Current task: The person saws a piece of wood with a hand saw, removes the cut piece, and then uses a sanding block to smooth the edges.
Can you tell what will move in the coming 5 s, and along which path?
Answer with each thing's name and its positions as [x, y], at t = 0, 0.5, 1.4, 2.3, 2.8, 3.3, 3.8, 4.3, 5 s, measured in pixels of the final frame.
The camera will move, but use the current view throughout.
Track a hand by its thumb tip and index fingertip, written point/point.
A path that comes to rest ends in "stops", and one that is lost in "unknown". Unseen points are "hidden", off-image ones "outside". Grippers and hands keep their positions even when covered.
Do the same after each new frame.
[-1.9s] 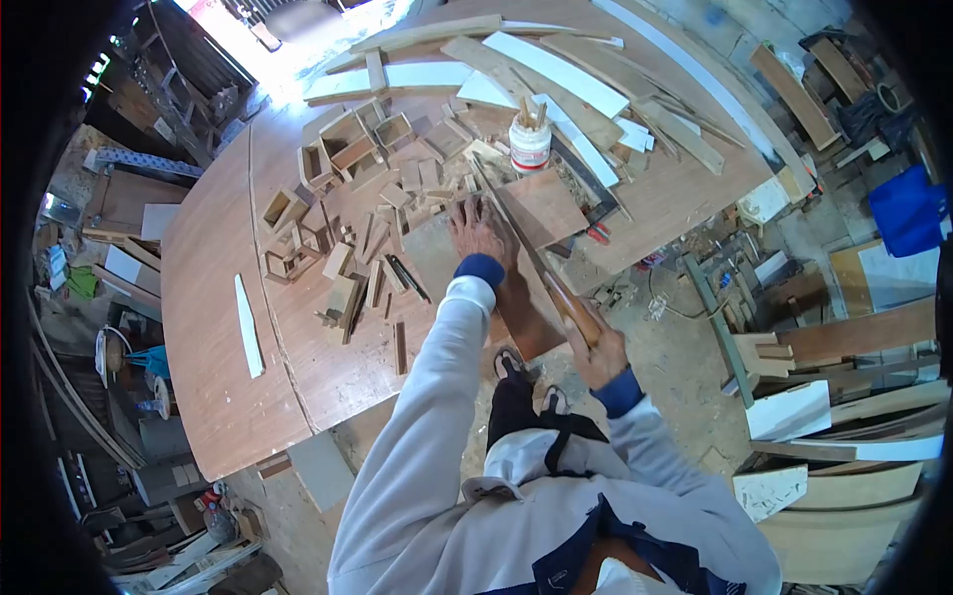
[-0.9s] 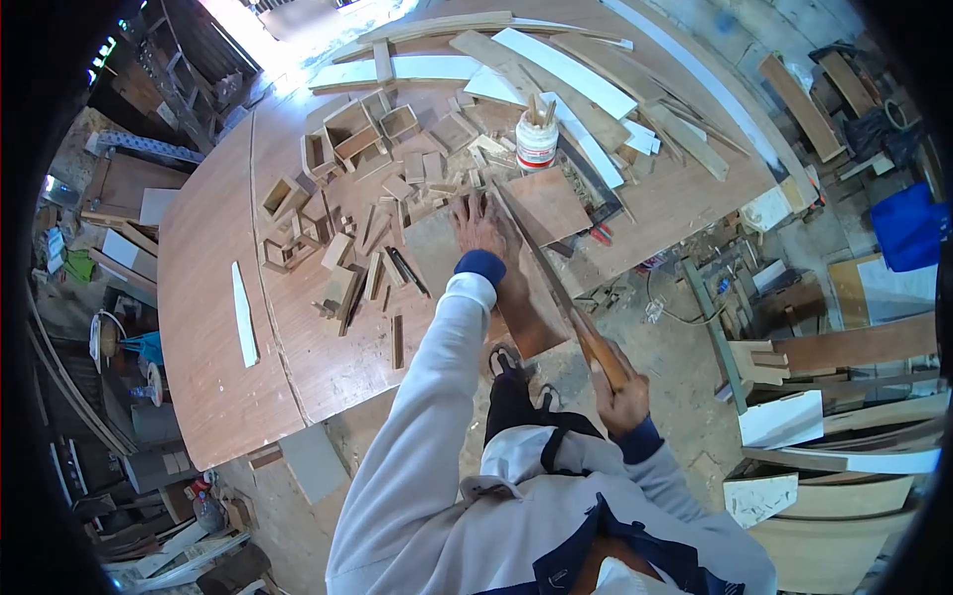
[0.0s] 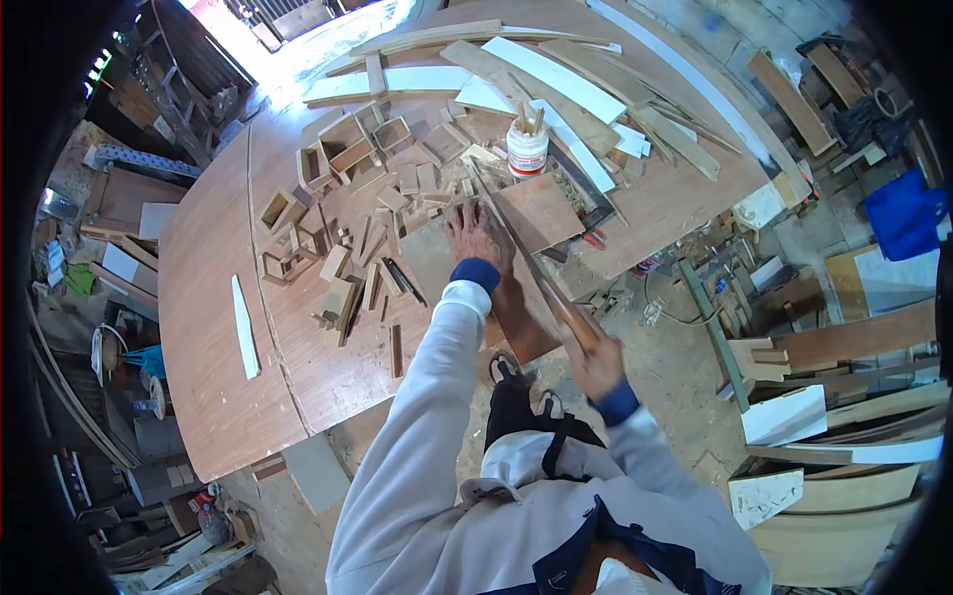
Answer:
hand saw with wooden handle: [532, 262] [523, 250] [520, 250] [530, 264] [536, 270] [527, 258] [546, 289] [530, 258] [529, 260]
right hand: [569, 334]/[573, 303] [561, 319]/[565, 290] [548, 313]/[560, 287] [560, 336]/[574, 308] [573, 353]/[582, 322] [563, 339]/[572, 310] [585, 373]/[595, 339] [568, 333]/[577, 307] [562, 330]/[572, 298]

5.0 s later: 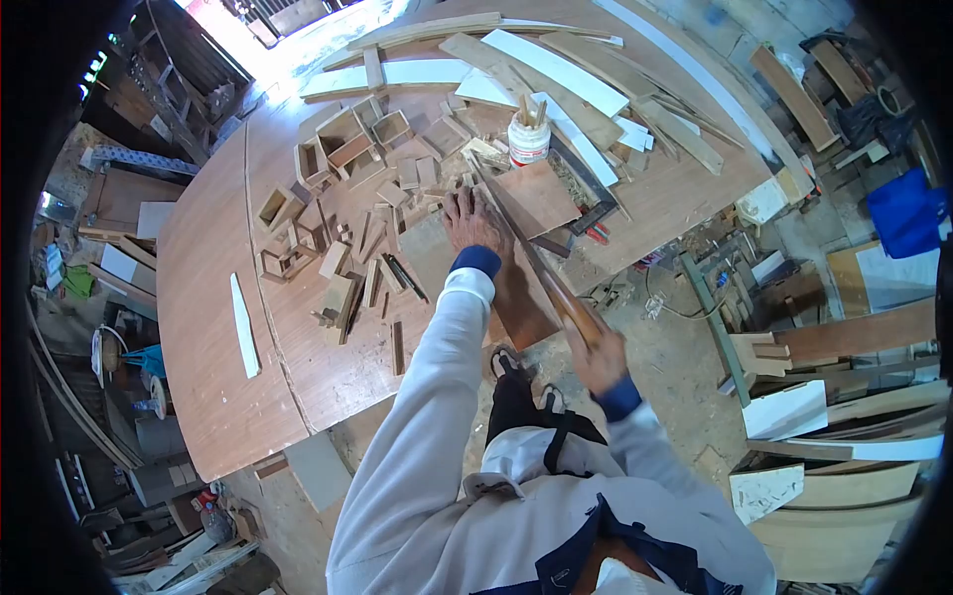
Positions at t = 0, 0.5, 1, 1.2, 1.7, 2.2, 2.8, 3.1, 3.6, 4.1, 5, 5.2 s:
hand saw with wooden handle: [533, 256] [539, 268] [549, 282] [545, 279] [548, 285] [556, 307] [536, 267] [532, 259] [550, 290] [558, 311] [570, 321] [555, 297]
right hand: [566, 327]/[576, 294] [574, 351]/[584, 321] [583, 362]/[594, 330] [579, 363]/[585, 334] [581, 364]/[591, 332] [589, 389]/[599, 356] [573, 347]/[584, 316] [566, 329]/[572, 301] [581, 362]/[591, 330] [596, 388]/[603, 362] [605, 402]/[616, 373] [591, 377]/[601, 350]

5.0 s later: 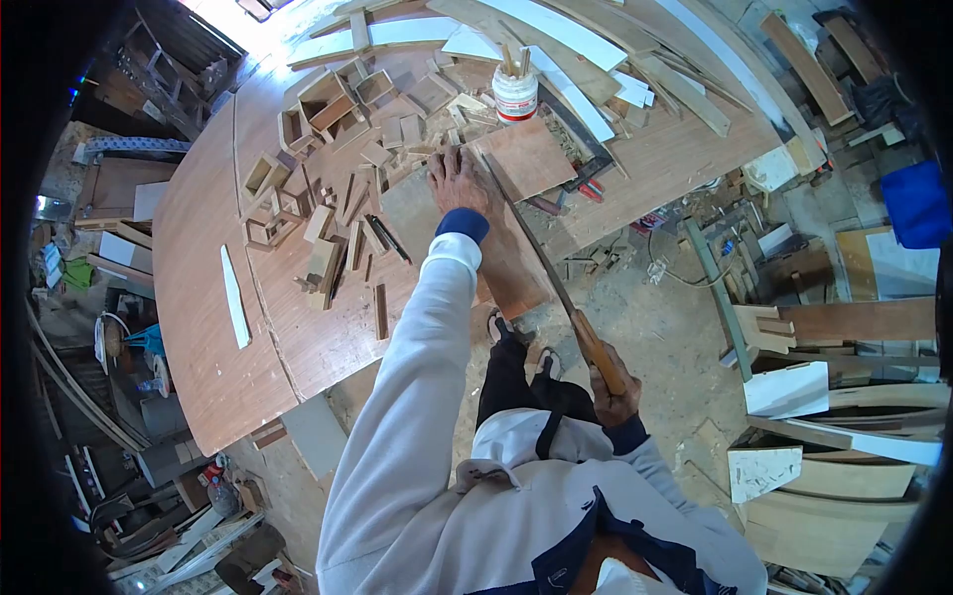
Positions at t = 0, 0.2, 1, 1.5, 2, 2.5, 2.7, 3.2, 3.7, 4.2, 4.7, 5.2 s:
hand saw with wooden handle: [557, 283] [542, 257] [548, 267] [555, 275] [541, 246] [559, 272] [561, 273] [578, 288] [558, 270] [524, 229] [516, 229] [527, 223]
L-shaped plywood board: [497, 198] [496, 197] [506, 207] [505, 206] [508, 205] [507, 204] [505, 210] [508, 211] [457, 157] [464, 168] [466, 169] [471, 167]
left hand: [472, 178]/[464, 149] [471, 180]/[463, 147] [484, 187]/[473, 155] [481, 188]/[473, 156] [484, 190]/[473, 154] [482, 187]/[469, 155] [471, 212]/[462, 176] [483, 251]/[507, 225] [417, 157]/[424, 153] [415, 138]/[393, 140] [439, 147]/[395, 145] [452, 163]/[411, 151]
right hand: [593, 371]/[607, 341] [579, 344]/[590, 315] [583, 357]/[597, 328] [590, 370]/[601, 342] [585, 342]/[595, 314] [596, 361]/[609, 332] [598, 363]/[609, 336] [613, 361]/[622, 333] [596, 348]/[606, 317] [557, 301]/[568, 270] [553, 301]/[564, 272] [567, 304]/[578, 277]

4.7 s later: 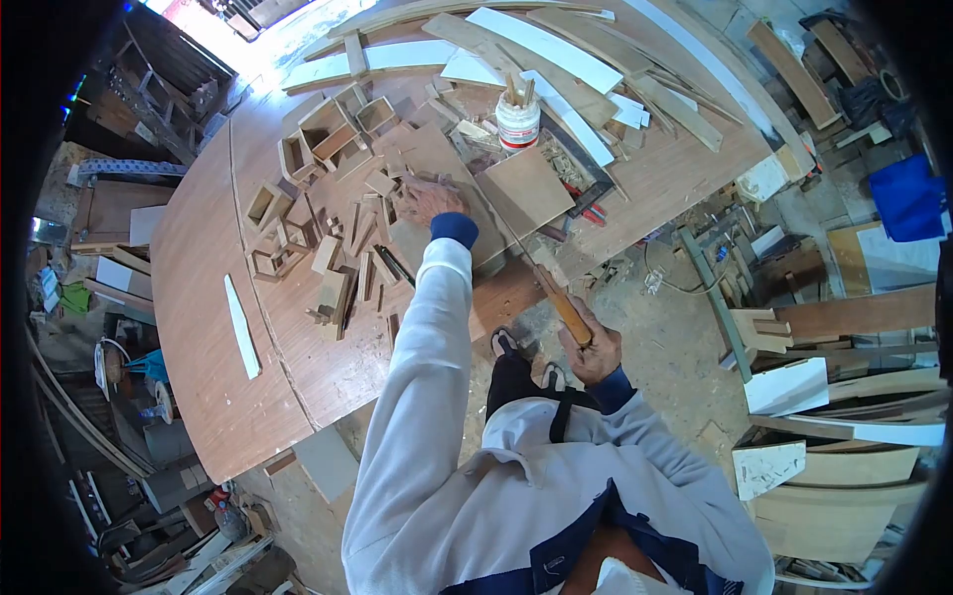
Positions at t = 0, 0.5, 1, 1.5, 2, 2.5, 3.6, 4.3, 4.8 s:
hand saw with wooden handle: [529, 260] [539, 254] [546, 267] [550, 275] [553, 280] [554, 288] [560, 307] [593, 354] [557, 292]
L-shaped plywood board: [472, 198] [478, 196] [483, 198] [484, 199] [484, 200] [483, 200] [492, 206] stops
left hand: [444, 176]/[402, 175] [459, 193]/[418, 182] [487, 211]/[458, 198] [489, 214]/[461, 197] [488, 214]/[462, 197] [485, 218]/[464, 201] [492, 227]/[476, 204] stops
right hand: [566, 327]/[575, 299] [579, 329]/[589, 303] [587, 342]/[596, 314] [591, 346]/[600, 320] [590, 354]/[600, 325] [589, 366]/[597, 335] [592, 391]/[600, 362] [624, 435]/[631, 410] [588, 363]/[595, 333]

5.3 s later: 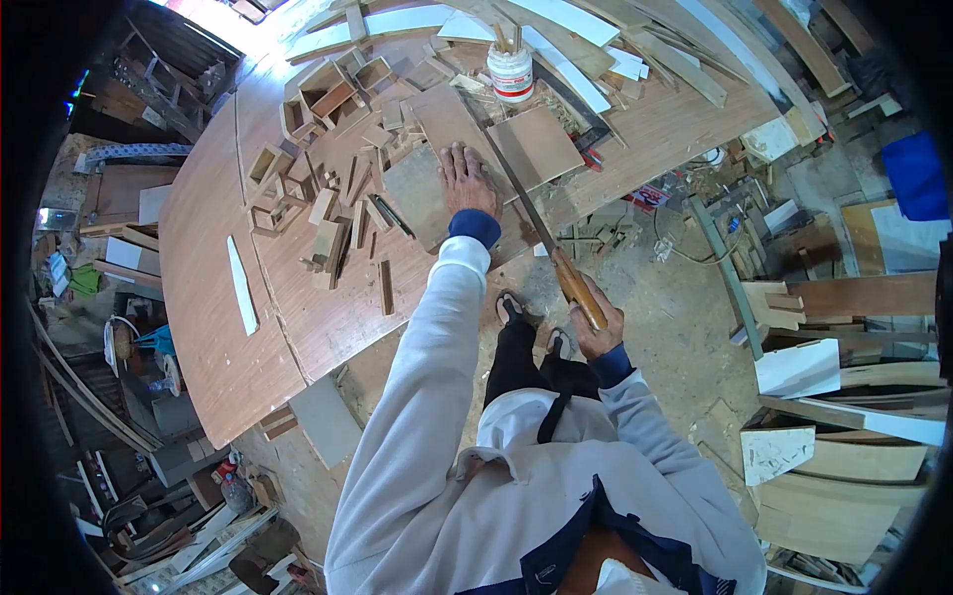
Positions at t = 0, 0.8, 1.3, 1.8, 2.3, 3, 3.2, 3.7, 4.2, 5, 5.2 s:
hand saw with wooden handle: [542, 231] [547, 234] [543, 229] [545, 234] [549, 246] [551, 245] [551, 245] [565, 230] [558, 205] [577, 161] [572, 190]
L-shaped plywood board: [485, 152] [487, 150] [484, 151] [483, 150] [484, 151] [483, 151] [480, 152] [486, 151] [458, 107] [357, 52] [398, 99]
left hand: [485, 173]/[467, 146] [485, 173]/[468, 148] [484, 172]/[467, 147] [484, 170]/[467, 148] [484, 171]/[468, 148] [485, 169]/[466, 148] [495, 180]/[472, 152] [487, 207]/[485, 173] [438, 151]/[441, 122] [272, 51]/[277, 32] [322, 66]/[326, 61]
right hand: [575, 309]/[583, 276] [581, 315]/[586, 281] [577, 308]/[584, 275] [580, 317]/[585, 284] [584, 329]/[591, 299] [588, 332]/[596, 300] [590, 333]/[597, 300] [601, 326]/[613, 292] [605, 321]/[620, 286] [641, 337]/[660, 290] [635, 329]/[651, 292]

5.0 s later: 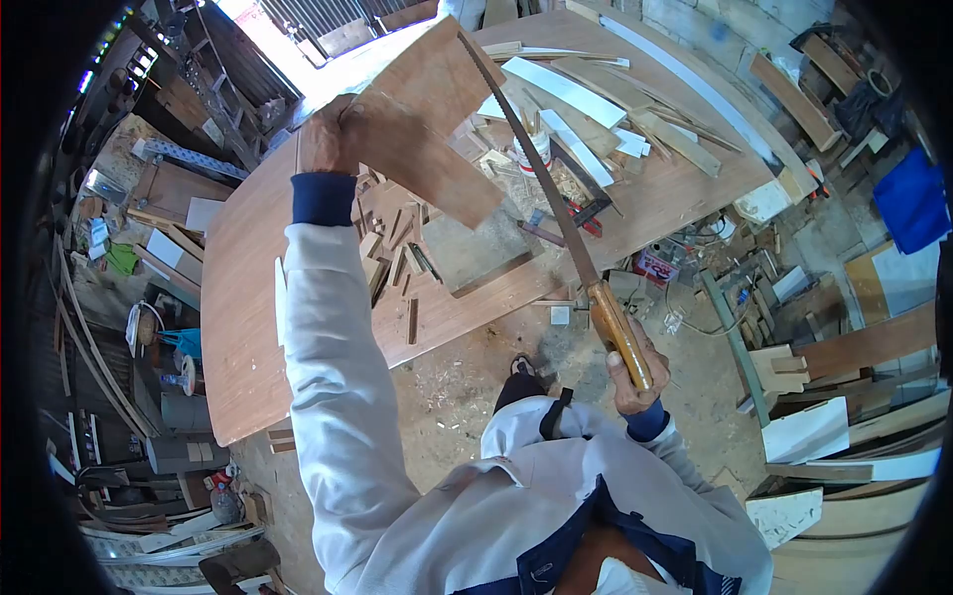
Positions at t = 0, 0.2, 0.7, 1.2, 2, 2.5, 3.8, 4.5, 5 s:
hand saw with wooden handle: [563, 217] [560, 240] [538, 261] [527, 255] [523, 252] [522, 257] [568, 270] [585, 300] [544, 278]
L-shaped plywood board: [415, 125] [440, 165] [492, 215] [497, 225] [498, 226] [498, 228] [499, 227] [485, 235] [499, 239]
left hand: [357, 112]/[361, 98] [387, 129]/[390, 126] [452, 178]/[454, 177] [465, 199]/[452, 183] [484, 210]/[471, 195] [484, 209]/[472, 193] [483, 209]/[443, 203] [466, 224]/[430, 216] [475, 224]/[460, 208]
right hand: [611, 356]/[627, 318] [609, 352]/[622, 322] [570, 338]/[585, 313] [553, 325]/[568, 302] [553, 321]/[565, 296] [549, 321]/[561, 297] [597, 351]/[612, 325] [620, 379]/[628, 355] [581, 345]/[587, 318]

